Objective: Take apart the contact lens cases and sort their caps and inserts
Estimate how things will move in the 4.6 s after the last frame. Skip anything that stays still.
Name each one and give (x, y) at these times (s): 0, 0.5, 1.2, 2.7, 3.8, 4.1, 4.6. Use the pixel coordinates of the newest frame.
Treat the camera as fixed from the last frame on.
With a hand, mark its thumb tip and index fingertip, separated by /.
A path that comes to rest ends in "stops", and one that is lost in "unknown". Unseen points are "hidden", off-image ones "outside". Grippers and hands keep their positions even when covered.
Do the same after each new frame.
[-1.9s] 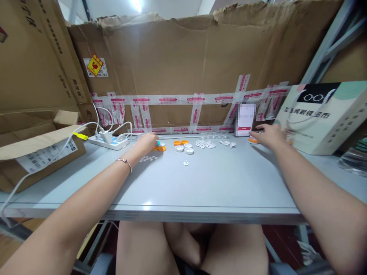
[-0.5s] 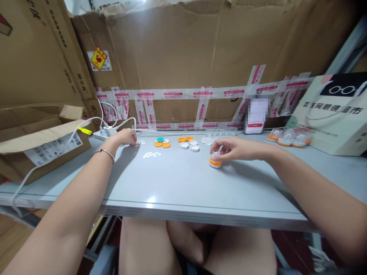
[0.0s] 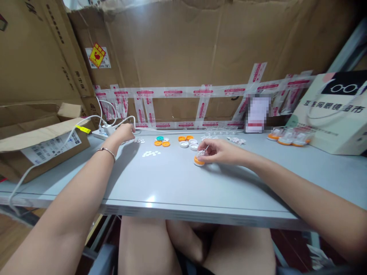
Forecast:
orange lens case ring cap: (199, 161) (192, 162) (188, 157) stops
clear lens case cover: (201, 154) (192, 153) (192, 151) (193, 150) (205, 127) hidden hidden
white lens basket holder: (200, 155) (192, 154) stops
white round lens case cap: (199, 164) (192, 164) hidden hidden (191, 163) stops
left hand: (133, 137)/(135, 133) (196, 171)/(189, 159) (195, 163)/(190, 160) (196, 165)/(190, 162) stops
right hand: (199, 160)/(199, 154) (186, 160)/(197, 154) (189, 157)/(193, 153) (187, 153)/(188, 149) (200, 133)/(203, 124) (206, 134)/(208, 123) (196, 129)/(199, 122)

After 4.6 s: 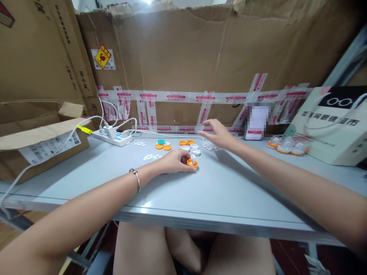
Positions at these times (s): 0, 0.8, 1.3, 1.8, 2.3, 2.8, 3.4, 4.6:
white lens basket holder: (193, 158) (193, 159) (192, 161) (192, 160) (194, 155) (202, 143) (194, 145) (195, 151)
left hand: (198, 172)/(190, 164) (198, 171)/(188, 166) (197, 169)/(191, 164) (193, 164)/(188, 164) (191, 165)/(187, 163) (191, 154)/(195, 140) (195, 148)/(196, 146) (191, 152)/(198, 150)
right hand: (198, 134)/(201, 127) (189, 166)/(193, 160) (191, 162)/(192, 164) (189, 162)/(190, 163) (192, 157)/(192, 159) (196, 146)/(199, 150) (195, 147)/(194, 155) (193, 147)/(186, 152)

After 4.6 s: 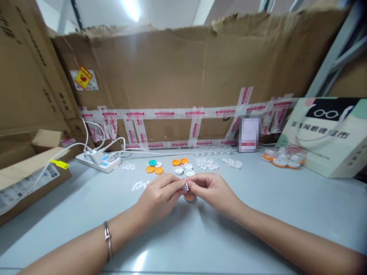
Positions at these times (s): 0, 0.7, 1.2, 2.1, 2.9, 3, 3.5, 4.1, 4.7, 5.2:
white lens basket holder: (186, 186) (183, 156) (188, 163) (164, 152) (186, 162) (187, 160) (190, 159) (189, 171) (187, 169) (184, 166)
white lens basket flap: hidden (185, 156) (191, 162) (210, 151) hidden hidden hidden hidden hidden hidden
white lens basket flap: hidden hidden hidden hidden hidden hidden (190, 159) (190, 171) (188, 169) (187, 169)
left hand: (182, 188)/(189, 185) (181, 159)/(187, 154) (186, 168)/(190, 162) (165, 149)/(166, 145) (187, 166)/(183, 164) (186, 167)/(186, 162) (185, 164)/(190, 157) (184, 175)/(190, 171) (184, 173)/(188, 169) (185, 172)/(182, 164)
right hand: (184, 183)/(177, 185) (183, 155)/(177, 159) (189, 162)/(180, 163) (210, 150)/(209, 150) (188, 165)/(182, 163) (189, 164)/(184, 164) (191, 159)/(186, 160) (190, 172)/(180, 170) (188, 166)/(184, 171) (186, 166)/(185, 169)

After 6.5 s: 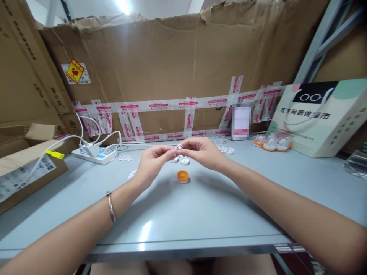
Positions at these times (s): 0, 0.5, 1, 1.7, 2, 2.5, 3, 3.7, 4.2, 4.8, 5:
orange lens case ring cap: (183, 176) (183, 176) (183, 175) (181, 171) (185, 145) (176, 148) (176, 151) stops
white lens basket holder: (179, 148) (225, 142) hidden hidden hidden hidden hidden hidden hidden hidden hidden
left hand: (178, 150)/(178, 151) (181, 165)/(182, 164) (186, 184)/(183, 174) (185, 178)/(180, 174) (182, 179)/(180, 173) (182, 180)/(181, 173) (182, 181)/(181, 173) (181, 175)/(181, 175) (181, 177)/(177, 174) (176, 174)/(174, 176) (168, 164)/(170, 164)
right hand: (177, 151)/(175, 151) (225, 143)/(228, 147) (225, 142)/(232, 146) (182, 177)/(181, 170) (184, 151)/(185, 147) (175, 151)/(176, 147) (172, 152)/(174, 145) (178, 185)/(180, 171) (180, 184)/(180, 172) stops

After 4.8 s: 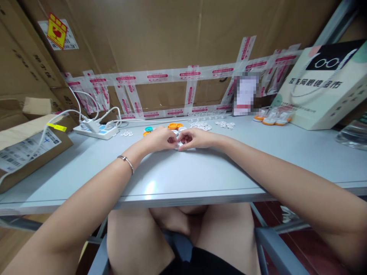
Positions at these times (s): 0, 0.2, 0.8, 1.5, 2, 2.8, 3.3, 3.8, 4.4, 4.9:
left hand: (175, 146)/(172, 147) (167, 136)/(169, 137) (140, 141)/(140, 142) (176, 144)/(180, 145) (178, 143)/(180, 145) (159, 131)/(160, 133) (140, 142)/(139, 144) (173, 142)/(175, 144) (175, 142)/(171, 146) (176, 143)/(171, 145)

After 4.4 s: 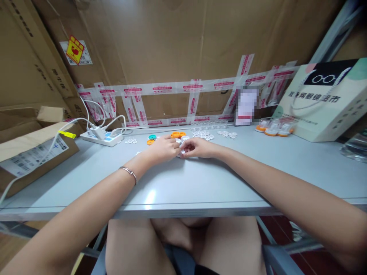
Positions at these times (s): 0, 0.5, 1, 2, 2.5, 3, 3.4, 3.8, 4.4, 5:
white round lens case cap: (181, 154) (181, 153) (181, 153) (181, 153) (180, 153) (180, 154) (180, 154) (181, 154) (149, 138) (151, 141)
left hand: (179, 151)/(175, 154) (179, 151)/(174, 154) (181, 152)/(174, 154) (179, 149)/(177, 152) (120, 147)/(122, 148) (122, 150)/(123, 152) (178, 158)/(180, 150) (183, 158)/(185, 151) (150, 141)/(148, 136) (153, 143)/(149, 140)

